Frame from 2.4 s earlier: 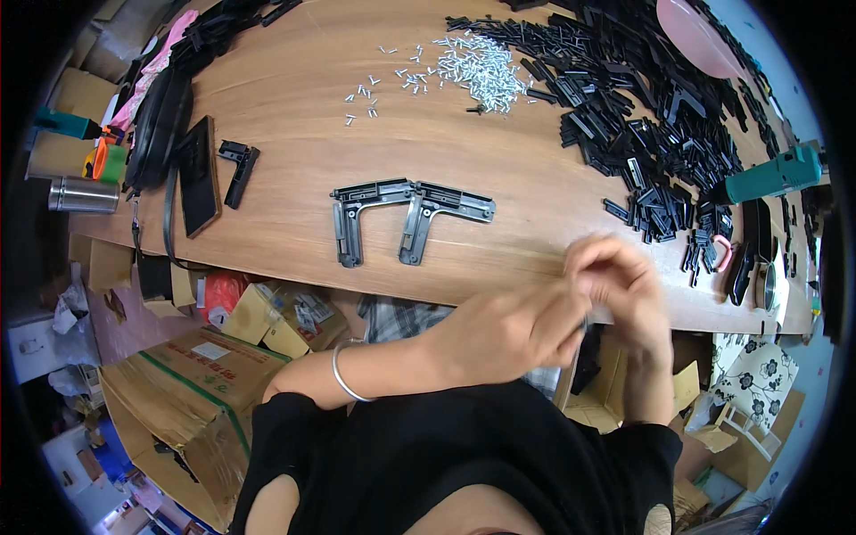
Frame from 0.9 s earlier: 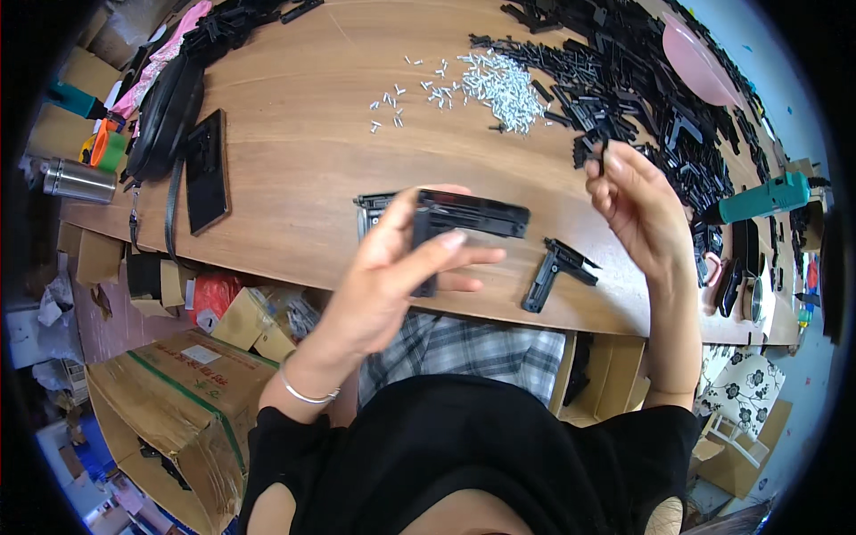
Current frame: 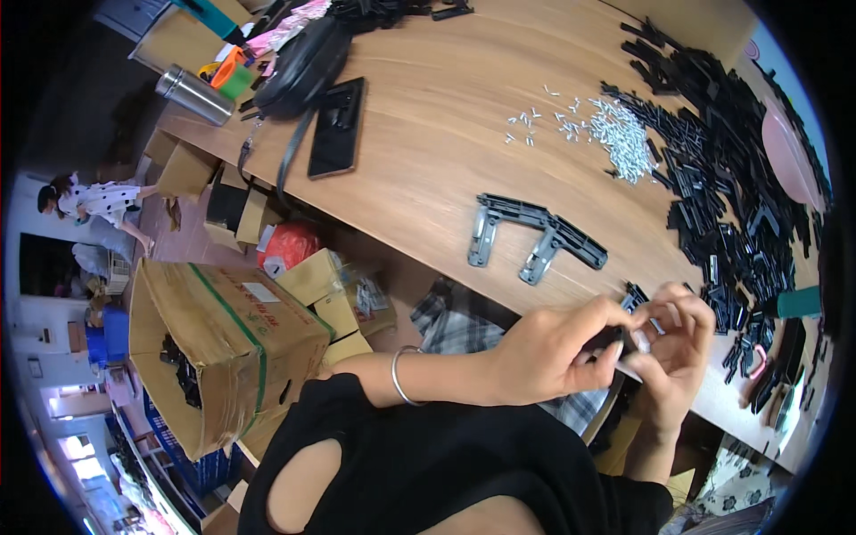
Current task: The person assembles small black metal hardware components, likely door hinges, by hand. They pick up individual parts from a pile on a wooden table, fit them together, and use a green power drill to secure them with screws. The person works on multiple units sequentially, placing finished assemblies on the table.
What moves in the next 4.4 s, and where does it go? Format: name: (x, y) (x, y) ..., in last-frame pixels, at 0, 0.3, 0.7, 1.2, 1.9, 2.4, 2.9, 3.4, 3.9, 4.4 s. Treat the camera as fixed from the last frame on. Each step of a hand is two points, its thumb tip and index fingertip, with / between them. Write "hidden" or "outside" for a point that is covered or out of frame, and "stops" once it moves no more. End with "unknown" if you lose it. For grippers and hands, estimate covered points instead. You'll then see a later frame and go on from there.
black L-shaped hinge: (609, 342) (605, 403) (426, 163) (448, 170) stops
black L-shaped hinge: (558, 241) (558, 241) (558, 241) (558, 241) (558, 241) (558, 241) (558, 241) (558, 241) (579, 253) (580, 251)
small black insert piece: hidden hidden hidden hidden hidden (681, 183) (642, 288) hidden hidden hidden
small black insert piece: hidden hidden hidden hidden hidden hidden hidden hidden (708, 222) (608, 247)
left hand: (618, 354)/(627, 313) (597, 397)/(620, 355) (413, 149)/(416, 143) (495, 197)/(497, 176) (614, 321)/(627, 292) (616, 324)/(625, 279) (612, 334)/(626, 260) (615, 326)/(624, 261) (574, 262)/(581, 234) (574, 265)/(572, 211)
right hand: (634, 351)/(657, 322) (596, 363)/(596, 336) (708, 259)/(706, 242) (673, 162)/(674, 153) (668, 157)/(668, 144) (695, 197)/(688, 182) (650, 304)/(653, 292) (690, 243)/(687, 228) (707, 232)/(710, 212) (616, 260)/(617, 240)

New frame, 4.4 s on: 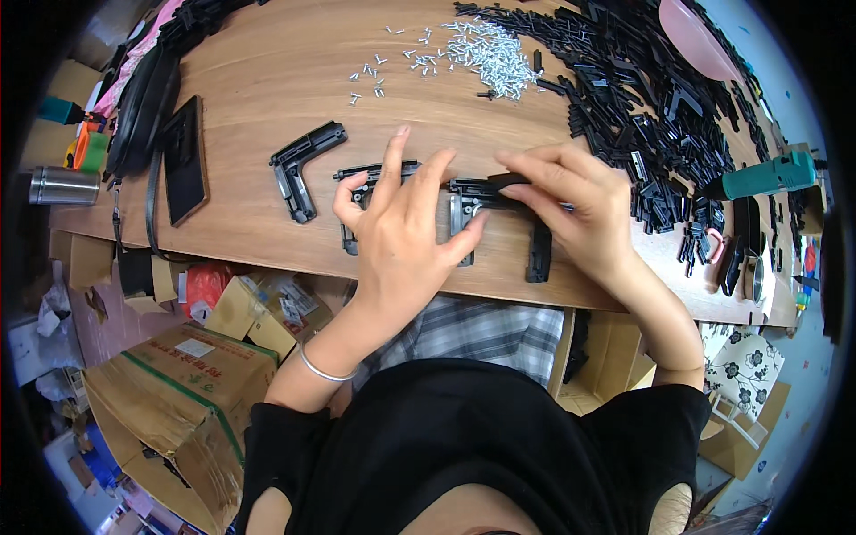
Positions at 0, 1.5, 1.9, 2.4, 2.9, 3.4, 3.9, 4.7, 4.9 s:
black L-shaped hinge: (294, 160) (294, 160) (294, 160) (294, 160) (294, 160) (311, 154) (311, 163) (323, 172) (323, 172)
black L-shaped hinge: (356, 183) (396, 185) (396, 188) (394, 189) (388, 193) stops
small black insert piece: hidden (572, 85) (563, 72) (399, 175) hidden hidden hidden hidden hidden
small black insert piece: hidden hidden hidden hidden hidden (572, 77) (320, 145) hidden hidden
left hand: (474, 212)/(450, 154) (410, 199)/(386, 159) (409, 200)/(384, 158) (409, 202)/(380, 150) (388, 200)/(352, 151) (323, 169)/(297, 135) (338, 178)/(301, 136) (322, 116)/(307, 97) (382, 62)/(369, 57)
right hand: (521, 193)/(516, 170) (584, 91)/(586, 78) (577, 83)/(566, 66) (429, 185)/(419, 167) (532, 111)/(520, 97) (576, 83)/(574, 75) (346, 143)/(337, 131) (645, 94)/(693, 83) (749, 186)/(788, 205)

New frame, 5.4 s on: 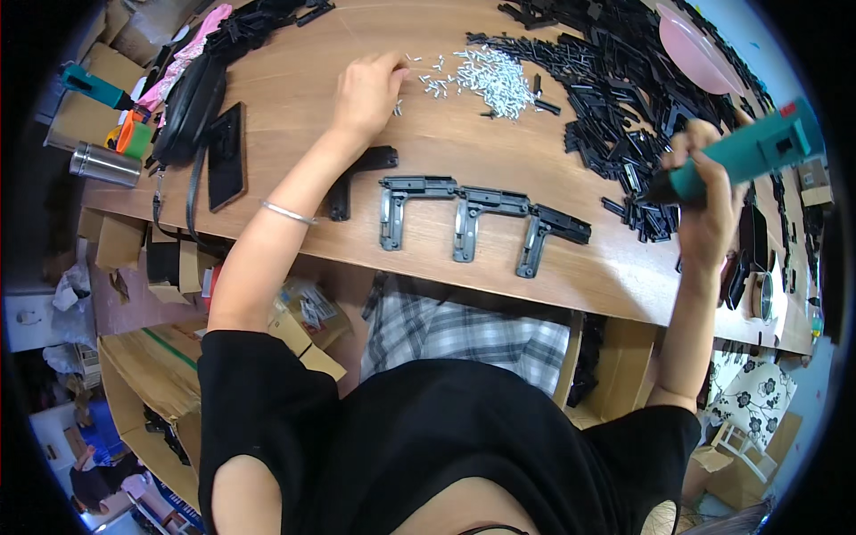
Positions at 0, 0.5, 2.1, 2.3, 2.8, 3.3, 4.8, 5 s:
black L-shaped hinge: (476, 209) (476, 209) (476, 209) (476, 209) (476, 209) (494, 206) (475, 214) (475, 214)
green electric screwdriver: (736, 156) (704, 205) (686, 171) (657, 141) (580, 138) (572, 138) (482, 85) (464, 90)
left hand: (416, 76)/(409, 71) (560, 223)/(552, 210) (395, 86)/(377, 80) (439, 118)/(435, 113) (491, 205)/(480, 177) (501, 221)/(487, 186) (431, 185)/(411, 169) (424, 192)/(403, 173)
right hand: (701, 154)/(723, 112) (674, 172)/(671, 115) (671, 137)/(679, 87) (623, 113)/(631, 52) (555, 122)/(538, 60) (509, 125)/(524, 99) (460, 71)/(431, 25) (410, 81)/(428, 24)

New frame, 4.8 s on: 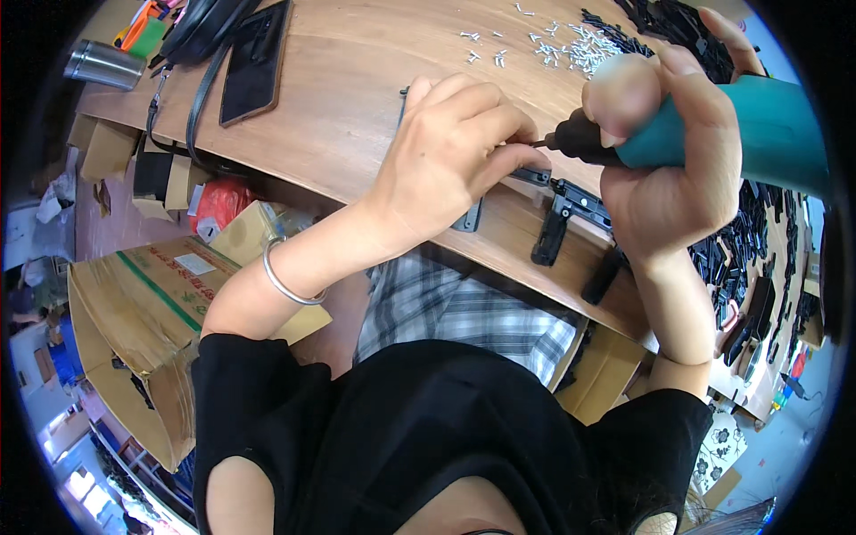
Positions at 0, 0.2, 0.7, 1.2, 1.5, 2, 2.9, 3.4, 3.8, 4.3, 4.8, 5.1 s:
black L-shaped hinge: (405, 96) (405, 96) (405, 96) (405, 96) (405, 96) (405, 96) (429, 117) (436, 107) (440, 111) (425, 94) (468, 145) (466, 148)
black L-shaped hinge: (488, 174) (488, 174) (498, 164) (511, 168) (515, 169) (490, 168) (490, 168) (490, 168) (490, 168) (490, 168) (454, 187) (449, 180)
green electric screwdriver: (722, 134) (701, 121) (654, 101) (616, 89) (661, 104) (728, 113) outside outside outside (789, 234) (794, 277) (794, 277)
left hand: (531, 164)/(517, 138) (519, 168)/(506, 139) (516, 186)/(506, 126) (512, 186)/(505, 140) (509, 187)/(501, 149) (465, 38)/(454, 30) (450, 112)/(436, 92) (453, 119)/(440, 76) (450, 129)/(442, 88) (446, 113)/(438, 80) (469, 151)/(471, 112) (458, 166)/(462, 120)
right hand: (700, 97)/(670, 17) (651, 67)/(643, 4) (582, 77)/(572, 28) (552, 99)/(539, 40) (617, 82)/(601, 6) (698, 68)/(699, 15) outside outside (444, 2)/outside (765, 186)/(784, 175) (757, 264)/(797, 310) (634, 275)/(642, 222)

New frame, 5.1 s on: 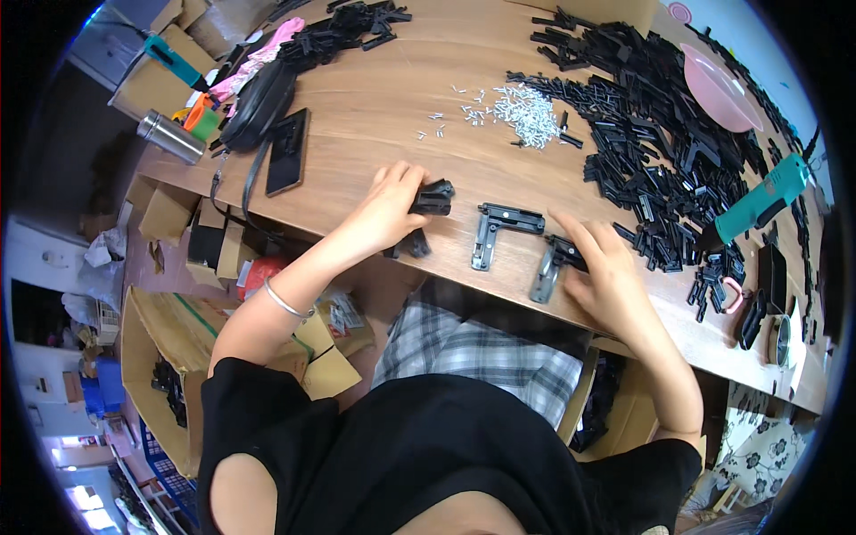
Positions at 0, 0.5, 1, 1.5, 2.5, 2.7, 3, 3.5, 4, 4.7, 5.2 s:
black L-shaped hinge: (428, 203) (490, 213) (204, 277) hidden hidden hidden hidden hidden hidden hidden hidden
black L-shaped hinge: (416, 227) (487, 228) (203, 286) hidden hidden hidden hidden hidden hidden hidden hidden
black L-shaped hinge: (496, 223) (495, 210) (198, 275) hidden hidden hidden hidden hidden hidden hidden hidden
black L-shaped hinge: (559, 257) (503, 201) (205, 257) hidden hidden hidden hidden hidden hidden hidden hidden
black L-shaped hinge: hidden hidden hidden hidden (322, 55) (319, 44) (445, 76) (554, 143) (561, 173) (555, 167) (484, 130)
left hand: (425, 218)/(421, 184) (510, 235)/(486, 189) (210, 281)/(213, 266) (126, 317)/(120, 316) (332, 66)/(334, 47) (326, 50)/(321, 39) (438, 90)/(443, 87) (535, 154)/(542, 150) (541, 177)/(545, 166) (529, 162)/(534, 154) (475, 125)/(482, 119)
right hand: (583, 271)/(565, 218) (525, 220)/(504, 177) (410, 249)/(365, 183) (435, 268)/(412, 258) (426, 303)/(403, 294) (422, 296)/(397, 289) (520, 153)/(507, 127) (654, 147)/(645, 133) (720, 180)/(719, 179) (720, 191)/(728, 186) (545, 96)/(541, 80)

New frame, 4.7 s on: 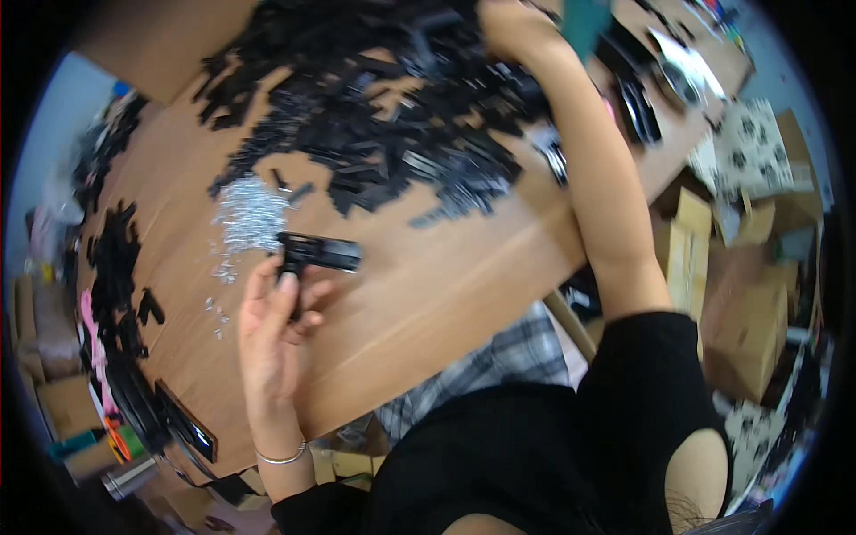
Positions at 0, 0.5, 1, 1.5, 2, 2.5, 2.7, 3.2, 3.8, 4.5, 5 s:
black L-shaped hinge: (304, 258) (236, 289) (283, 269) (262, 292) (256, 291) (255, 324) (229, 368) (205, 402) stops
black L-shaped hinge: hidden hidden hidden hidden hidden hidden hidden hidden (292, 218) (309, 246) (288, 256)
small metal clip: hidden hidden (269, 254) (291, 273) (278, 271) hidden hidden hidden hidden hidden hidden
left hand: (285, 279)/(284, 255) (227, 291)/(229, 269) (290, 281)/(286, 247) (312, 290)/(285, 241) (303, 280)/(255, 232) (294, 298)/(272, 251) (226, 360)/(230, 344) (150, 323)/(134, 300) (256, 254)/(276, 226) (302, 262)/(299, 224) (305, 260)/(285, 223)
right hand: (486, 32)/(489, 19) (224, 217)/(207, 205) (287, 236)/(274, 228) (306, 260)/(292, 255) (295, 264)/(269, 263) (300, 291)/(266, 282) (306, 306)/(259, 282) (310, 190)/(295, 183) (441, 67)/(437, 57) (301, 243)/(283, 240) (301, 237)/(287, 242)

